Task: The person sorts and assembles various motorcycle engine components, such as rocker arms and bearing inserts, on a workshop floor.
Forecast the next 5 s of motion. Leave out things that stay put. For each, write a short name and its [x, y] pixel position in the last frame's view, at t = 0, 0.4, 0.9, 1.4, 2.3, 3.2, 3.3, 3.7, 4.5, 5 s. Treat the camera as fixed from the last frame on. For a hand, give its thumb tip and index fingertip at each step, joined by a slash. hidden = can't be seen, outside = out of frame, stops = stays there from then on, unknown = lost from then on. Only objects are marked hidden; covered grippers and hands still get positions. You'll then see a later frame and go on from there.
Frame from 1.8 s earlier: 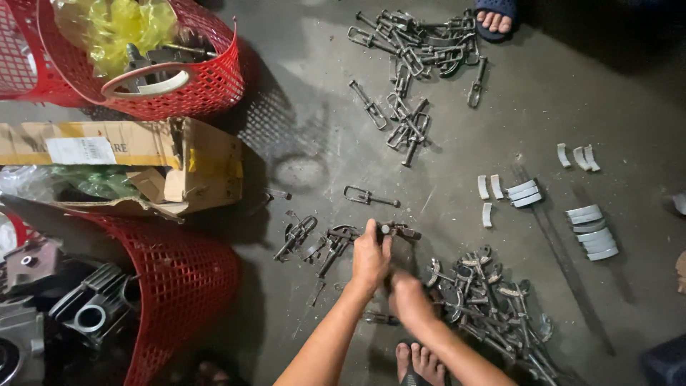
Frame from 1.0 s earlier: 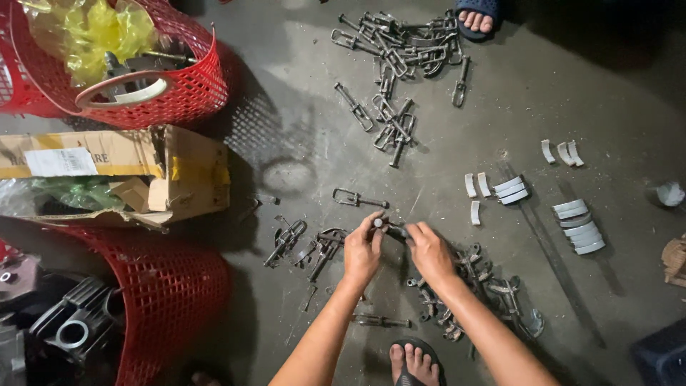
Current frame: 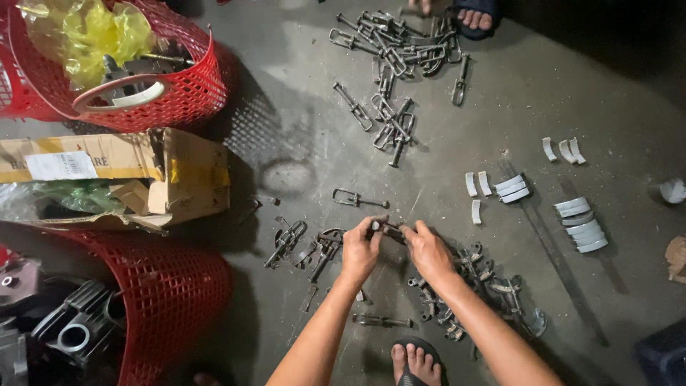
long metal bolt with curved clamp head: [392, 229] [393, 231] [394, 230] [394, 228] [389, 231] outside outside outside outside outside
short round-headed metal pin: [376, 225] [378, 229] [382, 226] [384, 222] [367, 219] outside outside outside outside outside
left hand: [382, 229]/[383, 217] [386, 230]/[386, 219] [387, 231]/[384, 225] [389, 228]/[389, 216] [389, 234]/[360, 212] outside outside outside outside outside
right hand: [411, 241]/[403, 227] [413, 239]/[403, 226] [409, 240]/[403, 227] [406, 242]/[401, 225] [398, 240]/[397, 227] outside outside outside outside outside

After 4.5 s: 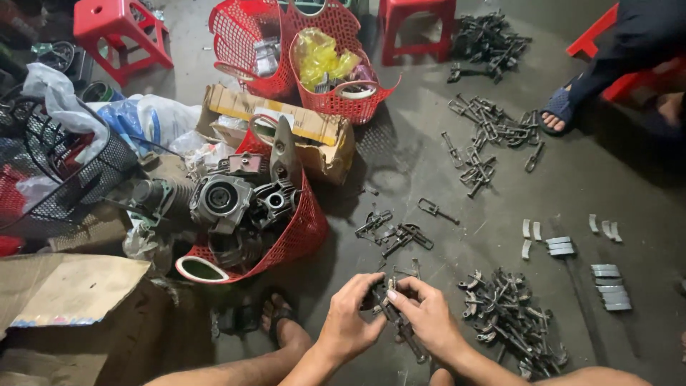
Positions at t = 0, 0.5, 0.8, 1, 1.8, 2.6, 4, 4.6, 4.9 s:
long metal bolt with curved clamp head: [394, 309] [394, 305] [396, 307] [396, 308] [391, 309] [381, 296] [376, 283] stops
short round-headed metal pin: [372, 298] [371, 297] [372, 295] [371, 298] [368, 299] [358, 289] [352, 281] stops
left hand: [382, 312]/[383, 276] [383, 312]/[387, 274] [385, 309]/[387, 278] [384, 309]/[387, 280] [384, 309]/[387, 275] [372, 299]/[372, 266] [365, 290]/[364, 257] stops
right hand: [392, 294]/[390, 293] [393, 298]/[393, 300] [393, 297]/[397, 301] [393, 298]/[395, 300] [393, 301]/[395, 300] [401, 319]/[409, 311] [399, 303]/[403, 294] [407, 298]/[408, 298] [397, 302]/[403, 284]

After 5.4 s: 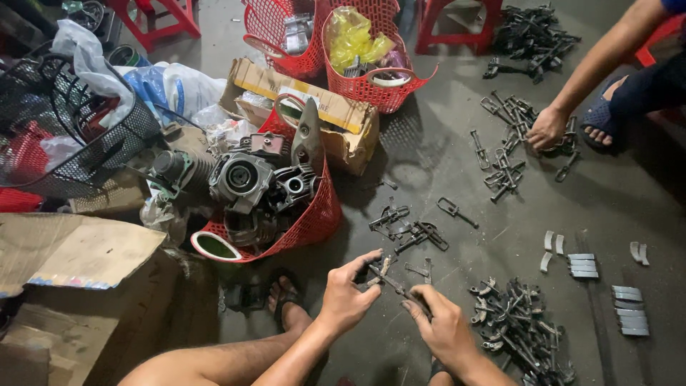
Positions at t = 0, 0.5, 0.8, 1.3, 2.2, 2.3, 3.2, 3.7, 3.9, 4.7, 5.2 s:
long metal bolt with curved clamp head: [388, 280] [387, 278] [402, 302] [407, 303] [406, 307] [406, 307] [392, 297] stops
short round-headed metal pin: [362, 276] [361, 275] [379, 292] [384, 296] [383, 297] [383, 297] [374, 291] stops
left hand: [374, 286]/[378, 252] [374, 284]/[375, 255] [389, 305]/[395, 275] [389, 310]/[401, 277] [390, 311]/[401, 280] [391, 312]/[403, 280] [380, 300]/[382, 269] [380, 308]/[385, 276] [378, 301]/[383, 273] [385, 308]/[396, 267] [399, 316]/[377, 240]
right hand: [405, 305]/[414, 292] [410, 292]/[408, 279] [409, 291]/[403, 279] [410, 290]/[405, 285] [408, 294]/[405, 285] [408, 293]/[405, 285] [408, 324]/[410, 308] [399, 323]/[408, 336] [394, 325]/[409, 333] [398, 339]/[412, 342] [412, 326]/[415, 309]

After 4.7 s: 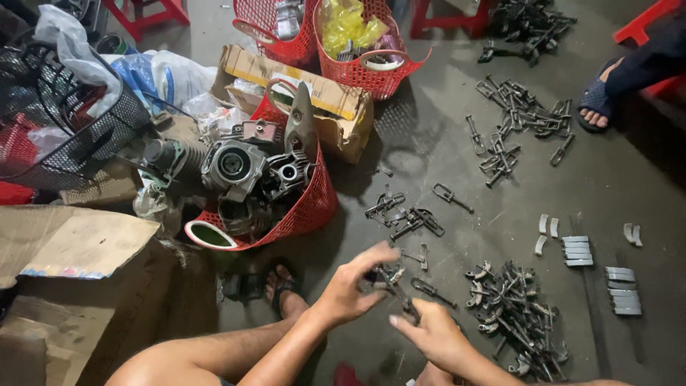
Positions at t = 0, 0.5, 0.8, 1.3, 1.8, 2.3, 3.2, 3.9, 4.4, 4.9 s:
long metal bolt with curved clamp head: [392, 287] [387, 287] [391, 290] [392, 267] [381, 251] [396, 286] [398, 290] [396, 286] [399, 281] [415, 265]
short round-headed metal pin: [371, 279] [370, 281] [372, 284] [363, 266] [352, 253] hidden hidden hidden [376, 281] [385, 259]
left hand: [382, 296]/[392, 255] [395, 303]/[372, 229] [383, 286]/[387, 243] [378, 268]/[381, 254] [364, 259]/[364, 246] [390, 297]/[405, 291] [388, 304]/[404, 301] [394, 297]/[399, 285] [394, 288]/[399, 276] [404, 274]/[410, 270]
right hand: [395, 326]/[409, 329] [408, 313]/[411, 297] [409, 309]/[416, 308] [435, 290]/[436, 281] [422, 249]/[424, 234] [409, 283]/[427, 274] [416, 282]/[427, 281] [421, 272]/[429, 273] [427, 264]/[436, 269] [434, 280]/[447, 274]

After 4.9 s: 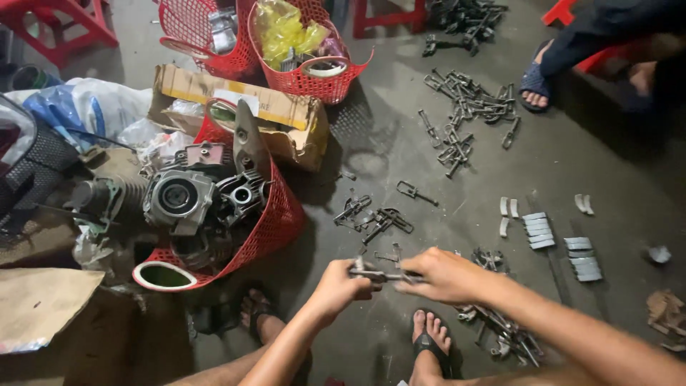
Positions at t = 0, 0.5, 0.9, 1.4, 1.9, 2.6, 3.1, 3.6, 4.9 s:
long metal bolt with curved clamp head: [381, 274] [461, 252] hidden hidden hidden hidden hidden hidden hidden
short round-headed metal pin: [354, 269] [361, 252] [362, 242] [363, 228] [386, 224] [397, 223] [397, 222] [393, 222] [403, 220]
curved silver-grey insert: hidden hidden hidden hidden hidden hidden [459, 226] [425, 222] [423, 221]
long metal bolt with loop clamp: hidden hidden hidden hidden [400, 226] [412, 226] [410, 225] [407, 225] [414, 224]
left hand: [372, 284]/[377, 279] [369, 260]/[364, 250] [374, 241]/[367, 232] [365, 232]/[362, 225] [390, 224]/[389, 222] [402, 220]/[402, 220] [400, 223]/[400, 221] [399, 224]/[398, 221] [407, 224]/[406, 218]
right hand: [400, 289]/[412, 280] [470, 267]/[478, 279] [458, 280]/[477, 286] [544, 241]/[555, 244] [549, 255]/[555, 246] [551, 254]/[554, 243] [472, 247]/[473, 232] [433, 239]/[438, 230] [492, 237]/[507, 238]

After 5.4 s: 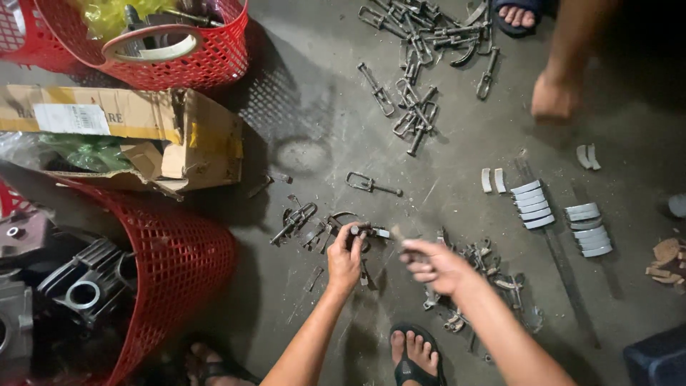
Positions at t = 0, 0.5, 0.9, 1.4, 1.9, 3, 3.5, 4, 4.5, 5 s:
short round-headed metal pin: [355, 231] [352, 231] [352, 230] [356, 230] [355, 230] [362, 228] [361, 227] [363, 241] [336, 303] outside
curved silver-grey insert: [382, 233] [380, 233] [381, 232] [385, 234] [385, 234] [383, 233] [381, 230] [373, 233] [345, 301] outside
narrow curved grey insert: [398, 234] [381, 234] [383, 233] [386, 234] [386, 234] [384, 234] [382, 230] [374, 233] [347, 296] outside
long metal bolt with loop clamp: [370, 232] [369, 231] [369, 230] [373, 232] [373, 232] [377, 232] [376, 231] [384, 245] [369, 328] outside
small T-shaped metal key: [364, 277] [364, 277] [364, 277] [372, 276] [390, 247] hidden hidden hidden hidden hidden
left hand: [362, 234]/[360, 226] [358, 234]/[357, 225] [358, 233]/[357, 225] [362, 234]/[361, 224] [361, 233]/[360, 225] [368, 232]/[364, 222] [377, 241]/[347, 209] [376, 241]/[365, 225] [344, 312]/[342, 295] outside
right hand: [409, 243]/[408, 248] [394, 239]/[392, 246] [393, 233]/[389, 239] [366, 278]/[379, 274] [400, 252]/[407, 248] [385, 242]/[385, 223] [378, 236]/[377, 222] [392, 256]/[397, 243] [392, 323]/[398, 313] outside

